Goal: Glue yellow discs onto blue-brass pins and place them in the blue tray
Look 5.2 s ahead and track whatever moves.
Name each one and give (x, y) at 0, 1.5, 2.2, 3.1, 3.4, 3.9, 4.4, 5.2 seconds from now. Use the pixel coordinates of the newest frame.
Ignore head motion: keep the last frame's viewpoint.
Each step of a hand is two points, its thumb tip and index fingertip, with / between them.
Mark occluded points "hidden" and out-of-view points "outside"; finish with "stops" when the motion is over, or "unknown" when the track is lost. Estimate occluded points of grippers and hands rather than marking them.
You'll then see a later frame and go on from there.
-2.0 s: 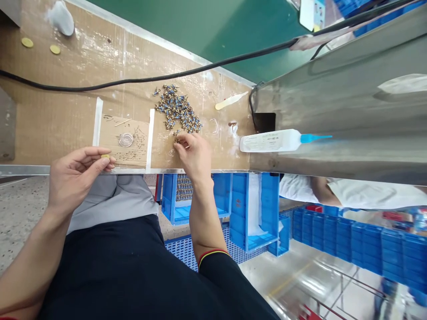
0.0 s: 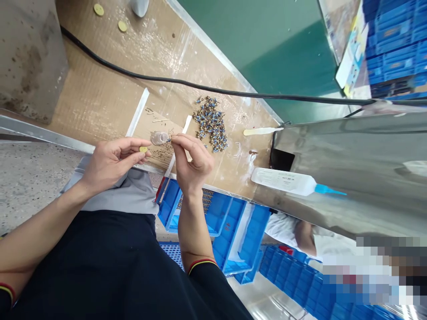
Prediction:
yellow disc: (143, 149) (142, 156) (138, 151) (142, 150) (149, 157) (150, 159) (149, 162) hidden
blue-brass pin: (168, 140) (182, 155) (177, 145) (176, 145) (159, 158) (156, 158) (154, 162) (151, 167)
left hand: (150, 153)/(151, 143) (146, 159)/(145, 157) (146, 154)/(145, 148) (149, 156)/(150, 143) (154, 163)/(158, 150) (154, 164)/(158, 151) (153, 167)/(162, 155) (148, 167)/(156, 161)
right hand: (177, 141)/(167, 140) (186, 159)/(187, 152) (183, 148)/(179, 142) (181, 149)/(176, 144) (167, 164)/(162, 158) (162, 163)/(158, 158) (160, 168)/(159, 164) (154, 177)/(152, 176)

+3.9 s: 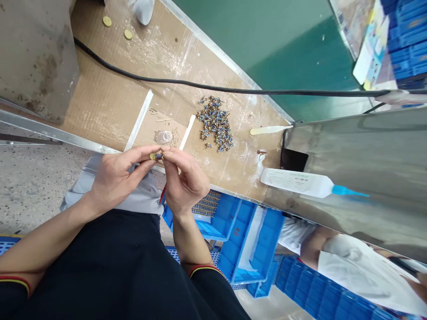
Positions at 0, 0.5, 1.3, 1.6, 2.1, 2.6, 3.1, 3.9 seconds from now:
yellow disc: (153, 156) (153, 159) hidden hidden hidden (168, 166) (178, 165) hidden
blue-brass pin: (159, 155) (157, 158) (155, 163) (155, 167) (165, 176) (171, 172) (174, 161) hidden
left hand: (157, 161)/(161, 148) (157, 163)/(165, 151) (152, 163)/(160, 158) (150, 162)/(161, 157) (157, 169)/(179, 152) (164, 171)/(183, 153) (182, 167)/(184, 157) (207, 203)/(207, 183)
right hand: (166, 160)/(162, 154) (164, 164)/(161, 158) (158, 174)/(155, 170) (162, 174)/(167, 164) (166, 169)/(168, 167) (171, 170)/(172, 165) (196, 168)/(181, 164) (219, 200)/(216, 194)

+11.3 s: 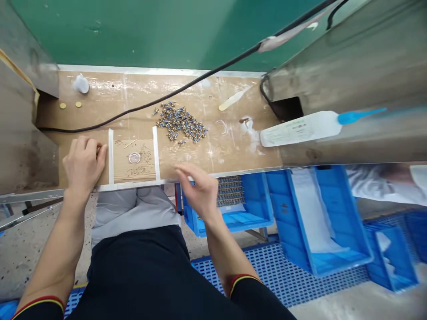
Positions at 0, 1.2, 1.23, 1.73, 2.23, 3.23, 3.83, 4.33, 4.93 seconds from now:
yellow disc: hidden (84, 168) (84, 168) (87, 165) (88, 172) (117, 181) (116, 180) (120, 181) (123, 178)
blue-brass pin: (181, 142) (176, 147) (176, 149) (166, 152) (147, 157) (145, 159) (146, 157) (147, 163) (146, 165)
left hand: (105, 147)/(101, 149) (85, 172)/(89, 166) (84, 172)/(88, 166) (86, 170)/(90, 162) (92, 173)/(89, 164) (121, 182)/(119, 177) (119, 181)/(119, 175) (124, 182)/(122, 179) (127, 177)/(127, 172)
right hand: (176, 172)/(169, 168) (176, 149)/(171, 147) (175, 149)/(171, 148) (166, 155)/(162, 151) (146, 157)/(142, 158) (145, 160)/(137, 161) (146, 159)/(140, 159) (146, 165)/(139, 164) (146, 166)/(139, 165)

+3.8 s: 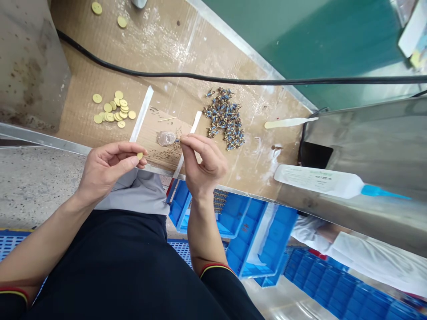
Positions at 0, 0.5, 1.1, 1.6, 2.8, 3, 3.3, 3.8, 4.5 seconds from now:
yellow disc: (140, 156) (148, 160) (149, 156) (147, 158) (144, 154) (147, 156) (154, 160) (153, 163) (152, 168)
blue-brass pin: (177, 140) (186, 151) (183, 153) (188, 153) (178, 145) (184, 150) (164, 163) (158, 165) (155, 172)
left hand: (144, 158)/(145, 150) (156, 164)/(149, 157) (157, 158)/(155, 149) (156, 160)/(150, 154) (153, 160)/(149, 149) (156, 161)/(153, 149) (156, 166)/(159, 151) (154, 169)/(161, 153) (155, 173)/(166, 158)
right hand: (186, 143)/(178, 140) (191, 154)/(189, 150) (187, 154)/(185, 151) (191, 154)/(190, 149) (185, 148)/(179, 143) (188, 152)/(187, 148) (170, 166)/(170, 162) (165, 167)/(161, 164) (165, 176)/(154, 173)

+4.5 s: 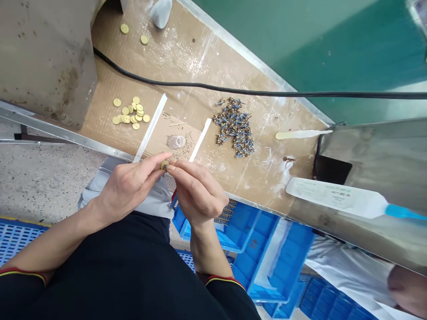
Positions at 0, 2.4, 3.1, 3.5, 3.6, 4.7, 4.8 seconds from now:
yellow disc: hidden hidden (115, 111) hidden hidden (151, 148) (150, 147)
blue-brass pin: hidden hidden hidden (224, 135) (224, 135) (223, 143) (222, 144)
left hand: (165, 171)/(176, 158) (126, 117)/(117, 83) (116, 118)/(121, 107) (125, 129)/(125, 123) unknown
right hand: (175, 174)/(165, 169) (193, 218)/(192, 216) (228, 191)/(230, 197) (232, 140)/(222, 137) (227, 140)/(217, 138) (226, 153)/(216, 151) (226, 153)/(217, 152)

